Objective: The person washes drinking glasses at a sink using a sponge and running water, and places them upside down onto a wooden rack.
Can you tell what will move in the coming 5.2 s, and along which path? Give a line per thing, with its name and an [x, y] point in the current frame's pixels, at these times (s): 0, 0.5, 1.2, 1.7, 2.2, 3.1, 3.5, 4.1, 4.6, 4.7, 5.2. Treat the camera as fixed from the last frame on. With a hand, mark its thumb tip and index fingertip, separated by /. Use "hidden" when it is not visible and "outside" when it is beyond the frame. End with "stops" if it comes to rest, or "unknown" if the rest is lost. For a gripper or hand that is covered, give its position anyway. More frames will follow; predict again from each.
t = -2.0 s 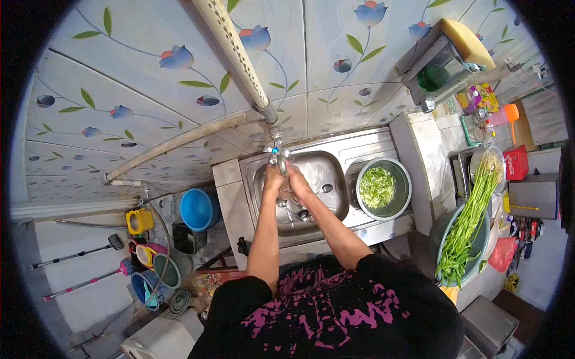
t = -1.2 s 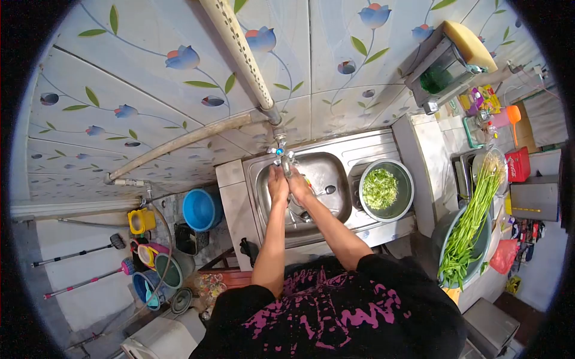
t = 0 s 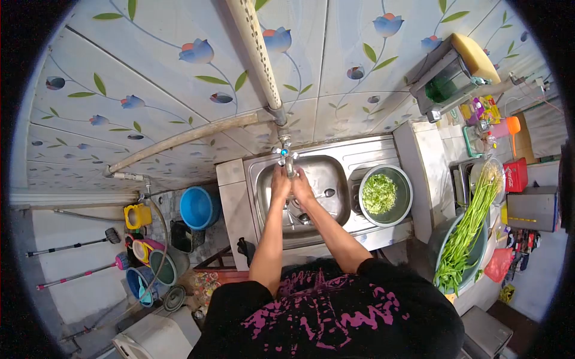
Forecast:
left hand: [289, 165]/[284, 160] [282, 170]/[280, 165] [288, 166]/[296, 176] [282, 167]/[293, 176] [290, 167]/[289, 171] [280, 168]/[290, 172] [286, 164]/[285, 165] [281, 172]/[296, 177] [292, 167]/[281, 166] [291, 164]/[280, 162] [287, 164]/[283, 167]
right hand: [290, 170]/[295, 168] [290, 162]/[287, 164] [293, 160]/[293, 166] [292, 159]/[291, 168] [294, 158]/[293, 167] [294, 158]/[286, 163] [292, 167]/[293, 166] [294, 160]/[285, 170] [297, 162]/[287, 164] stops

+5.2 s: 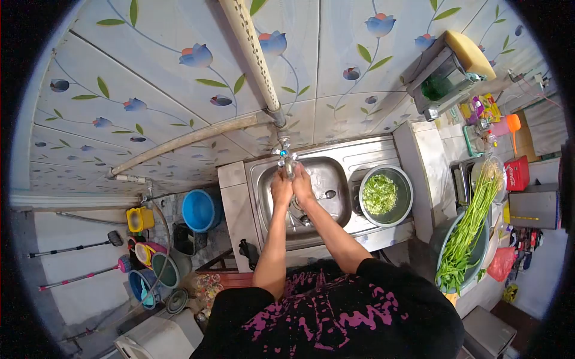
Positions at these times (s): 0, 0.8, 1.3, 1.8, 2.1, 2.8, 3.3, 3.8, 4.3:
clear drinking glass: [291, 184] [292, 183] [292, 183] [295, 183] [293, 185] [289, 183] [292, 182] [293, 185] [305, 218]
left hand: [287, 165]/[284, 169] [271, 174]/[283, 179] [268, 176]/[279, 181] [301, 181]/[292, 174] [296, 171]/[288, 170] [278, 175]/[285, 183] [286, 165]/[282, 147] [279, 160]/[283, 145] [267, 228]/[250, 218]
right hand: [300, 163]/[291, 165] [284, 188]/[292, 169] [287, 190]/[294, 170] [298, 165]/[286, 173] [294, 166]/[291, 174] [279, 187]/[286, 173] [284, 193]/[292, 169] [285, 195]/[292, 173] [308, 200]/[297, 212]

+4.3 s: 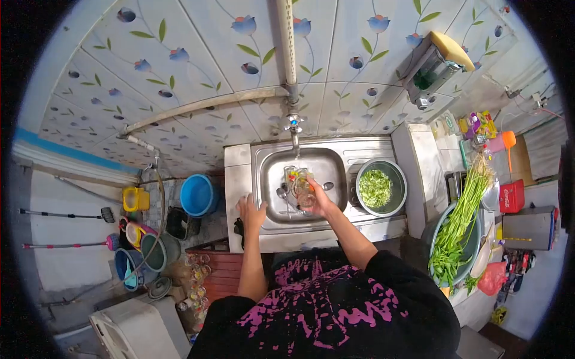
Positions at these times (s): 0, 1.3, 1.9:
clear drinking glass: [305, 193] [288, 223] [278, 224]
dark grey sponge cloth: [239, 228] [254, 229] [259, 232]
left hand: [266, 204]/[251, 193] [255, 239]/[254, 228] [254, 238]/[250, 232]
right hand: [309, 174]/[297, 188] [284, 208]/[280, 216] [281, 216]/[276, 219]

